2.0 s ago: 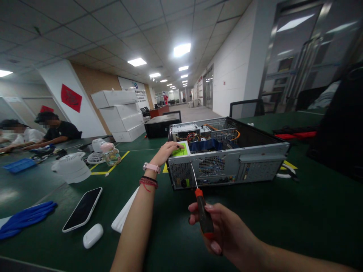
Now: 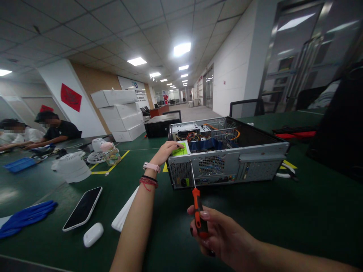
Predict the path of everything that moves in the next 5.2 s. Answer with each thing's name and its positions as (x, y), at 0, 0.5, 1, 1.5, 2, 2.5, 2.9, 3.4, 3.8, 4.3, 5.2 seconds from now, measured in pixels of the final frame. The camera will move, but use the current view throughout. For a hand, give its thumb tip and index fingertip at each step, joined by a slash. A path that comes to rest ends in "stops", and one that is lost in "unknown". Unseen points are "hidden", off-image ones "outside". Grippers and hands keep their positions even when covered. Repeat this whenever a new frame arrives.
right hand: (201, 211)/(189, 212) (197, 219)/(186, 211) (197, 218)/(189, 217) (194, 218)/(189, 219) (206, 217)/(182, 212) (198, 222)/(179, 213) (195, 217)/(188, 215) (199, 212)/(194, 215) (199, 214)/(189, 215) (197, 210)/(186, 211) (193, 211)/(185, 217)

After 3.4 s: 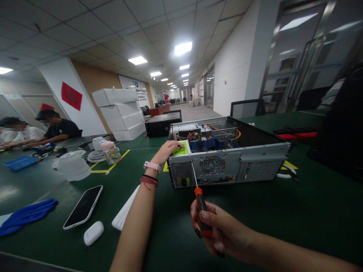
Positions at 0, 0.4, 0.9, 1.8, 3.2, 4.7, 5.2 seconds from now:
orange and black screwdriver: (201, 205) (198, 205) (196, 204) (199, 206) (196, 205) (193, 205) (198, 206)
right hand: (200, 212)/(194, 214) (200, 213)/(190, 215) (198, 209)/(187, 211) (194, 210)/(186, 217) (195, 211)/(188, 212) (193, 212)/(185, 213) (196, 212)/(193, 216)

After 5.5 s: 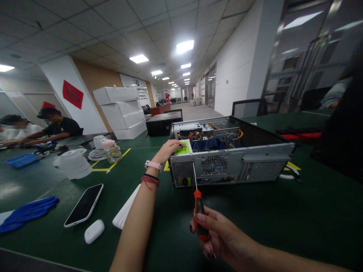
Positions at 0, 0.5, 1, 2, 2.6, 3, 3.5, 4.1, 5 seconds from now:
right hand: (195, 213)/(195, 217) (197, 213)/(193, 212) (195, 214)/(195, 217) (198, 212)/(194, 215) (200, 212)/(196, 215) (205, 208)/(193, 209) (202, 207)/(190, 210) (199, 211)/(198, 220) (196, 210)/(193, 214)

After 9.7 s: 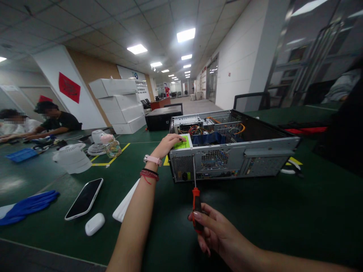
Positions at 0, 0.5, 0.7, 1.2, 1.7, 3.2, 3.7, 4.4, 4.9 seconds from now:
orange and black screwdriver: (197, 202) (197, 202) (198, 202) (201, 202) (199, 201) (208, 191) (217, 189) stops
right hand: (193, 209)/(193, 214) (195, 205)/(190, 207) (199, 204)/(191, 206) (196, 210)/(196, 209) (198, 208)/(192, 208) (225, 218)/(211, 194) (226, 210)/(221, 199) (223, 208)/(227, 198) (219, 208)/(219, 199)

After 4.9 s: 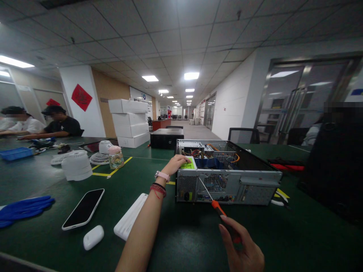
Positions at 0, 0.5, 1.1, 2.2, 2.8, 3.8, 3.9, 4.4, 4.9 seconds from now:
orange and black screwdriver: (218, 208) (216, 207) (217, 209) (216, 210) (218, 210) (212, 212) (212, 212) (211, 214) (210, 215)
right hand: (221, 227)/(220, 220) (220, 227)/(222, 214) (221, 225)/(225, 218) (219, 229)/(219, 210) (223, 226)/(222, 213) (213, 222)/(216, 213) (213, 221)/(215, 213) (210, 219)/(210, 222) (214, 215)/(206, 222)

